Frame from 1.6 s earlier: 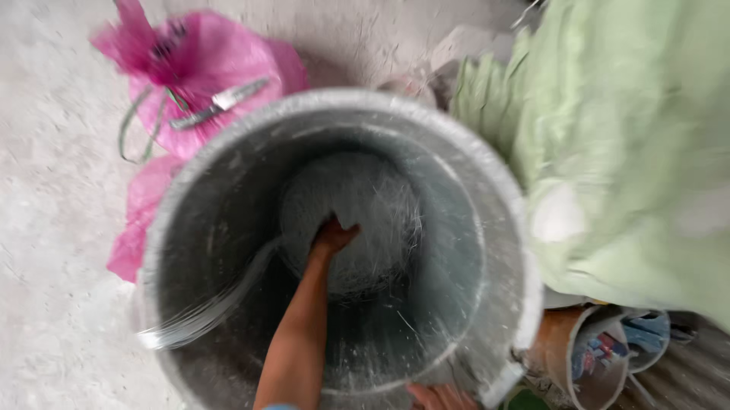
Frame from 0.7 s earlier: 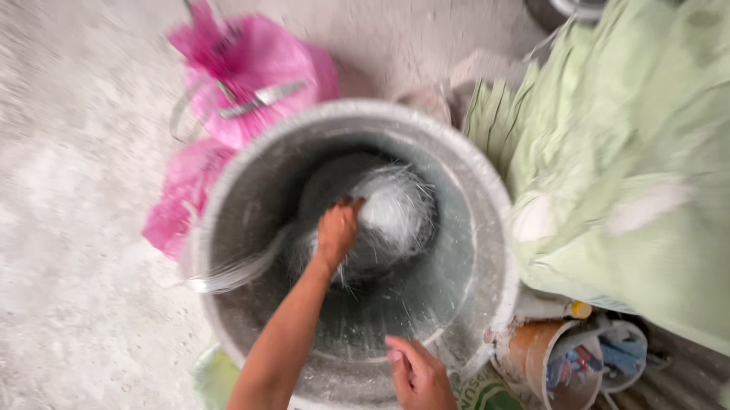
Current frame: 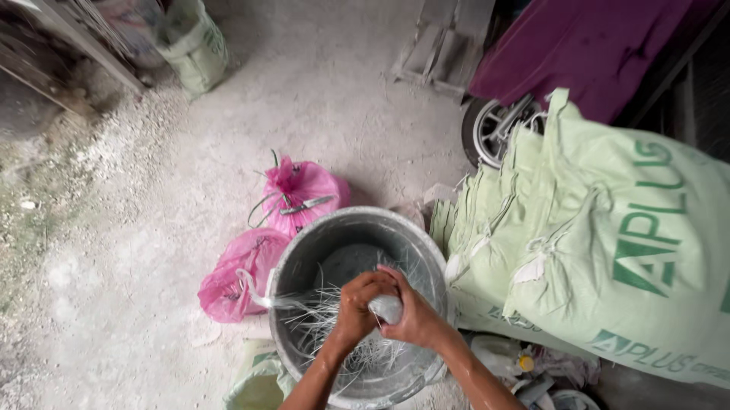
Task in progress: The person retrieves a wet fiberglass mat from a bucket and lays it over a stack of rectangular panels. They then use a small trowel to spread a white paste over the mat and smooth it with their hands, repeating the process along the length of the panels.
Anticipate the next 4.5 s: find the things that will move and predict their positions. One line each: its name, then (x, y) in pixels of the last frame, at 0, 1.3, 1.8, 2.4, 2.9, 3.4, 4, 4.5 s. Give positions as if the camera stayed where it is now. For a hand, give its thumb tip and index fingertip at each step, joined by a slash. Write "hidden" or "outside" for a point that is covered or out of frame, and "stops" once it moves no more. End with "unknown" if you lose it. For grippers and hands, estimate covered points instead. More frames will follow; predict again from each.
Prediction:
bundle of white fiberglass strands: (374, 313) (477, 193) (508, 226) outside outside hidden outside hidden
left hand: (391, 308)/(395, 294) (395, 305)/(393, 295) (372, 276)/(359, 250) outside outside outside outside outside
right hand: (382, 330)/(382, 269) (490, 183)/(490, 153) (514, 219)/(520, 184) outside outside unknown

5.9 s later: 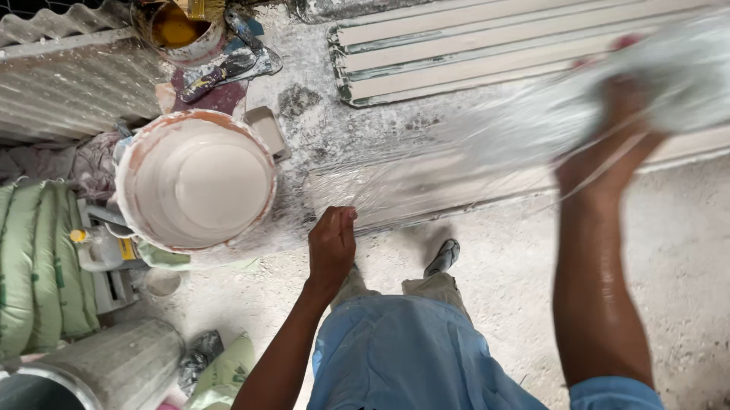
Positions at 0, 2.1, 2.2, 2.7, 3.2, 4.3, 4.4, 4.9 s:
bundle of white fiberglass strands: (616, 100) (609, 146) (622, 134) (653, 126) (670, 119) outside (685, 133) (726, 127)
left hand: (348, 212)/(351, 214) (479, 198)/(470, 187) (490, 199)/(490, 200) (558, 187)/(554, 180) (573, 183)/(570, 168) (593, 182)/(577, 165) (601, 188)/(597, 178) (621, 182)/(611, 165)
right hand: (628, 111)/(635, 59) (686, 135)/(666, 98) (697, 129)/(664, 91) (687, 104)/(652, 92) (709, 93)/(682, 83) outside (726, 118)/(703, 103) outside

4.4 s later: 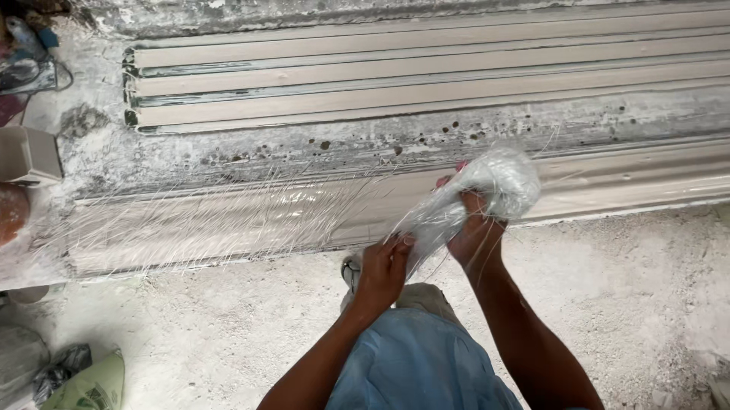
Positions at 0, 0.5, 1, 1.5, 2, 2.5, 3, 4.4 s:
bundle of white fiberglass strands: (477, 196) (524, 193) (665, 141) (725, 114) (719, 109) outside outside outside
left hand: (397, 246)/(402, 233) (409, 242)/(406, 222) (425, 220)/(401, 208) (424, 214)/(402, 209) (452, 214)/(442, 207) (490, 214)/(482, 206) (521, 212)/(521, 211) (606, 204)/(588, 191)
right hand: (504, 186)/(496, 164) (546, 183)/(542, 165) (647, 133)/(642, 122) (675, 113)/(685, 104) (707, 114)/(707, 104) outside outside outside

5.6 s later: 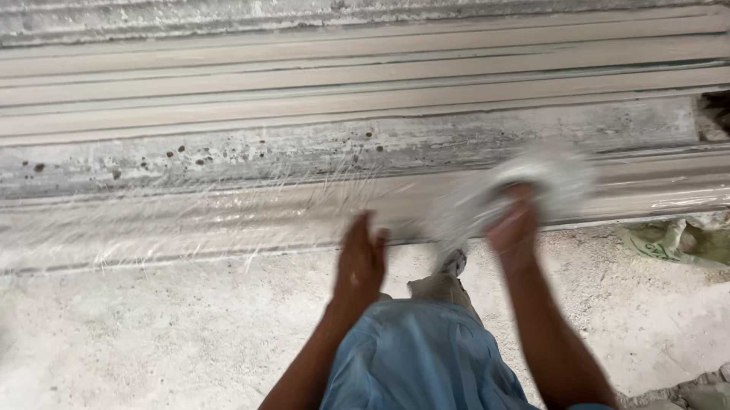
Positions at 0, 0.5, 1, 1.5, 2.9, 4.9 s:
bundle of white fiberglass strands: (519, 191) (672, 122) (695, 93) (708, 117) (674, 139) outside
left hand: (383, 240)/(379, 233) (370, 224)/(348, 223) (406, 219)/(400, 219) (433, 219)/(430, 219) (530, 214)/(519, 201) (567, 215)/(550, 201)
right hand: (498, 175)/(511, 167) (635, 118)/(600, 123) (686, 100)/(663, 101) (696, 122)/(678, 128) (640, 150)/(647, 138) outside

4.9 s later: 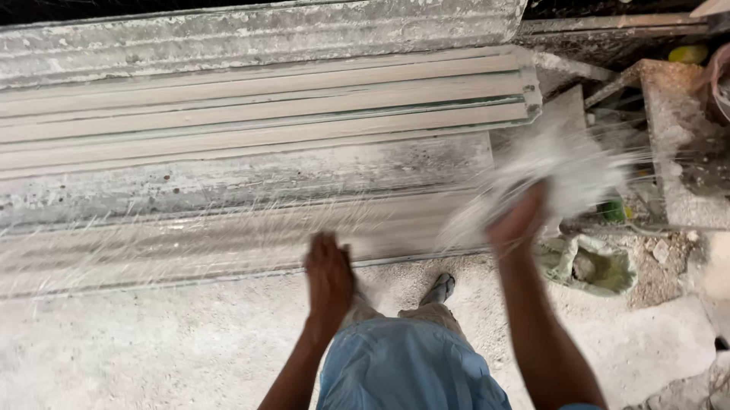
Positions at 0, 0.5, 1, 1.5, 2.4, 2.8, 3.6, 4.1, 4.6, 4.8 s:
bundle of white fiberglass strands: (542, 182) (646, 106) (640, 124) (572, 171) (716, 161) outside outside outside outside (675, 217)
left hand: (345, 251)/(333, 236) (359, 237)/(349, 234) (413, 234)/(412, 233) (452, 239)/(453, 247) (476, 236)/(455, 219) (501, 221)/(491, 232) (501, 207)/(488, 206) (559, 225)/(550, 230) (490, 236)/(472, 227) (568, 228)/(551, 211)
right hand: (507, 186)/(509, 178) (614, 121)/(596, 112) (620, 136)/(606, 126) (534, 176)/(546, 164) (688, 164)/(665, 161) (708, 152)/(703, 142) outside (687, 185)/(686, 176) outside (660, 217)/(636, 210)

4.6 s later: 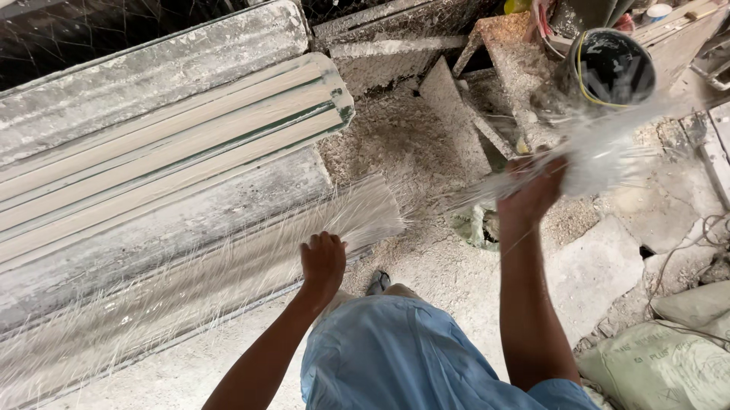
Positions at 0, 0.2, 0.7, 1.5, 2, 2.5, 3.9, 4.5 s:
bundle of white fiberglass strands: (582, 154) (482, 181) (645, 117) (413, 146) (383, 125) (254, 153) outside outside
left hand: (346, 244)/(330, 240) (377, 227)/(368, 212) (351, 213)/(344, 223) (308, 243)/(314, 244) (213, 287)/(195, 289) (135, 330)/(147, 328) outside outside
right hand: (534, 160)/(546, 153) (470, 186)/(451, 184) (627, 131)/(604, 113) (402, 150)/(388, 153) (375, 147)/(377, 138) (246, 168)/(243, 182) outside outside

